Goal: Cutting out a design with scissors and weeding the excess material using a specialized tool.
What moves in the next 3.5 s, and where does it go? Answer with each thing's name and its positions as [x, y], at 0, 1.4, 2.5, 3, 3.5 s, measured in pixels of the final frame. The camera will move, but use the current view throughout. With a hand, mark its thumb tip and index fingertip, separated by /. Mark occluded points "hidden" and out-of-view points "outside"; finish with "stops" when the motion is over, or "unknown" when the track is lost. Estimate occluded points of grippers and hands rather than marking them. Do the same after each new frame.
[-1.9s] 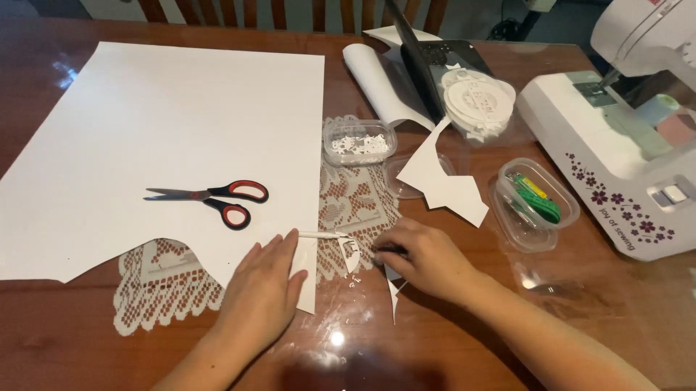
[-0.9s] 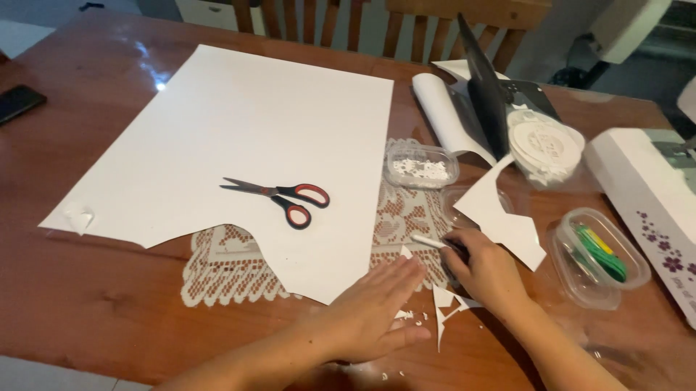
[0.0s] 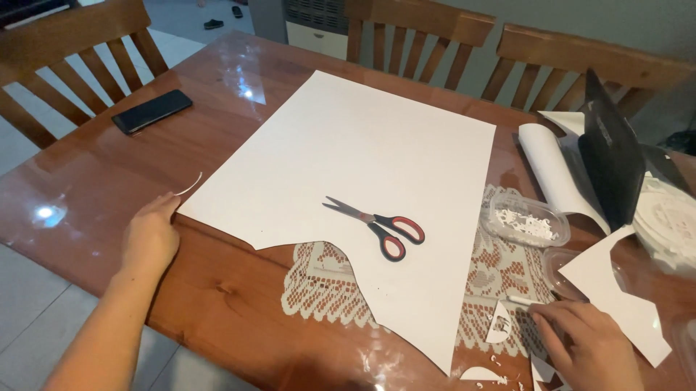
red and black scissors: [375, 222] [401, 230] [523, 321] [514, 324] [512, 330]
large white vinyl sheet: [359, 190] [343, 179] hidden hidden [365, 203]
jagged white vinyl scrap with thin tail: [185, 190] hidden [126, 212] stops
left hand: [159, 232]/[178, 197] [282, 253]/[270, 230] unknown
right hand: [540, 320]/[538, 308] [425, 258]/[427, 246] [536, 361]/[515, 353] [526, 358]/[514, 367] [530, 363]/[514, 376]

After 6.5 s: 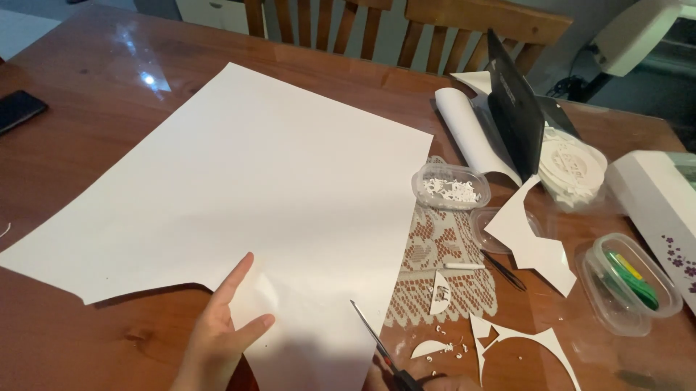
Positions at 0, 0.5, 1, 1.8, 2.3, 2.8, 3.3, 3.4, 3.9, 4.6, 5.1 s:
red and black scissors: hidden hidden hidden [361, 322] [349, 305] [321, 296] [294, 288] [281, 289] [253, 287] [209, 290] [175, 296]
large white vinyl sheet: [261, 201] [249, 206] [246, 209] [239, 215] [231, 215] [218, 214] [214, 213] [212, 215] [212, 211] [212, 215] [214, 209]
left hand: [268, 318]/[253, 257] [272, 323]/[251, 262] [275, 328]/[255, 266] [259, 322]/[238, 263] [254, 323]/[240, 264] [251, 324]/[237, 265] [239, 324]/[216, 264] [242, 326]/[222, 264] [238, 330]/[225, 266] [243, 334]/[236, 270] [244, 338]/[237, 269]

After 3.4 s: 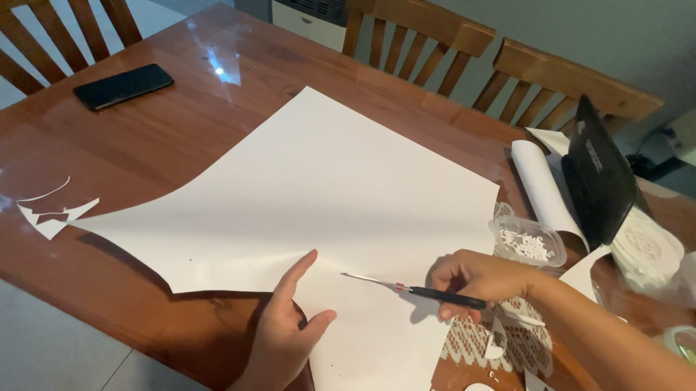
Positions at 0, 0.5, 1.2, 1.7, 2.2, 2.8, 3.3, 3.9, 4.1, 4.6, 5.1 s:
red and black scissors: [411, 289] [393, 280] [380, 271] [368, 269] [373, 274] [423, 211] [582, 261] stops
large white vinyl sheet: [315, 209] [313, 206] [315, 209] [318, 204] [461, 197] stops
white weeding tool: [523, 318] [523, 318] [523, 318] [523, 318] [523, 318] [523, 318] [523, 318] [519, 309] [513, 297] outside outside
rounded vinyl design piece with clear backing: hidden hidden hidden [360, 342] [366, 344] [352, 320] [371, 301] [490, 301] [543, 304] [676, 356] [678, 356]
left hand: [326, 316]/[315, 254] [323, 318]/[318, 257] [327, 323]/[327, 263] [326, 327]/[327, 262] [329, 325]/[323, 257] [324, 278]/[286, 209] [369, 271]/[343, 204] [489, 270]/[478, 216] [543, 266]/[525, 212] [672, 296]/[661, 231] [641, 313]/[651, 250]
right hand: [440, 317]/[448, 313] [425, 304]/[439, 293] [413, 286]/[421, 271] [406, 276]/[416, 259] [404, 275]/[413, 262] [430, 228]/[441, 225] [450, 277]/[422, 259] [541, 326]/[536, 309] [535, 313]/[536, 309] outside outside

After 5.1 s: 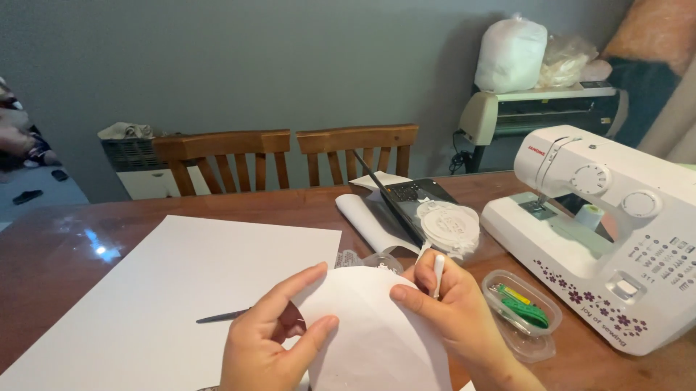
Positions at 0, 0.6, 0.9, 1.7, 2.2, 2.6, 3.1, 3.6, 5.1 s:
white weeding tool: [437, 276] [442, 278] [437, 287] [418, 360] [424, 372] [420, 368] [411, 351] [406, 359] [414, 358]
rounded vinyl design piece with clear backing: [372, 331] [373, 331] [357, 329] [370, 331] [374, 333] [375, 327] [358, 338] [356, 348] [356, 341]
left hand: [329, 317]/[320, 268] [331, 309]/[330, 289] [326, 307]/[326, 290] [354, 341]/[361, 322] [357, 341]/[366, 324] [361, 339]/[359, 306] [354, 339]/[339, 276] [354, 351]/[340, 279] [339, 331]/[354, 309]
right hand: [394, 290]/[434, 290] [396, 288]/[435, 294] [391, 296]/[432, 302] [379, 346]/[387, 345] [384, 346]/[396, 358] [383, 345]/[393, 352] [384, 361]/[371, 329] [372, 374]/[363, 344] [363, 338]/[382, 352]

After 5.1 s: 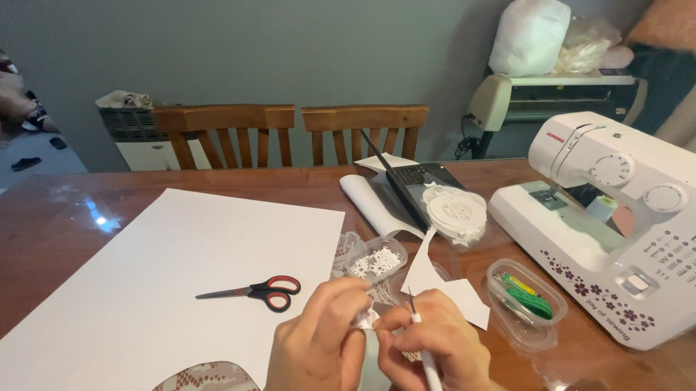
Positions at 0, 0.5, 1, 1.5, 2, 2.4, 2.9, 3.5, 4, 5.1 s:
white weeding tool: [425, 350] [427, 341] [455, 303] [402, 345] [411, 324] [406, 329] [420, 326] [481, 288] [503, 255] [413, 257]
rounded vinyl design piece with clear backing: [368, 331] [370, 335] [393, 332] [361, 352] [363, 299] [376, 297] [351, 307] [278, 243] [238, 236] [242, 265]
white excess vinyl border: hidden hidden hidden hidden hidden hidden hidden [403, 258] [425, 233] hidden
left hand: [348, 318]/[366, 298] [345, 340]/[358, 325] [344, 327]/[341, 329] [339, 317]/[330, 320] [344, 309]/[345, 302] [349, 308]/[362, 291] [306, 268]/[325, 272] [178, 230]/[198, 224] [123, 227]/[135, 222] [208, 237]/[228, 234]
right hand: [376, 329]/[396, 345] [382, 326]/[410, 329] [412, 300]/[436, 287] [366, 339]/[379, 342] [369, 321]/[390, 312] [368, 309]/[386, 318] [380, 304]/[402, 315] [431, 272]/[460, 275] [459, 239]/[489, 243] [383, 262]/[399, 254]

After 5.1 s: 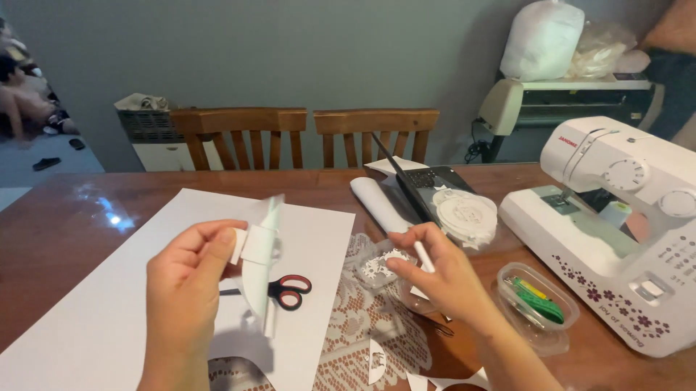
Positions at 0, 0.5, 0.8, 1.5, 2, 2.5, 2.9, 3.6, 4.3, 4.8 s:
white weeding tool: [423, 255] [441, 264] [411, 315] [439, 305] [427, 302] [464, 282] [481, 277] [507, 268] [536, 262] [423, 344]
rounded vinyl design piece with clear backing: [259, 258] [342, 271] [372, 342] [365, 325] [368, 308] [350, 318] [334, 305] [296, 278] [197, 257] [240, 260]
white excess vinyl border: hidden hidden hidden hidden hidden [394, 261] [397, 246] [399, 234] [470, 265] [341, 347]
left hand: [228, 232]/[246, 229] [248, 246]/[267, 221] [369, 328]/[365, 293] [345, 297]/[358, 296] [358, 301]/[366, 299] [326, 276]/[339, 278] [307, 262]/[321, 265] [260, 240]/[270, 239] [145, 227]/[150, 222] [185, 227]/[198, 222]
right hand: [393, 260]/[409, 252] [393, 270]/[414, 260] [369, 315]/[390, 304] [394, 283]/[420, 292] [386, 285]/[406, 286] [417, 263]/[441, 268] [432, 254]/[460, 259] [458, 240]/[488, 248] [490, 246]/[506, 241] [385, 351]/[403, 339]

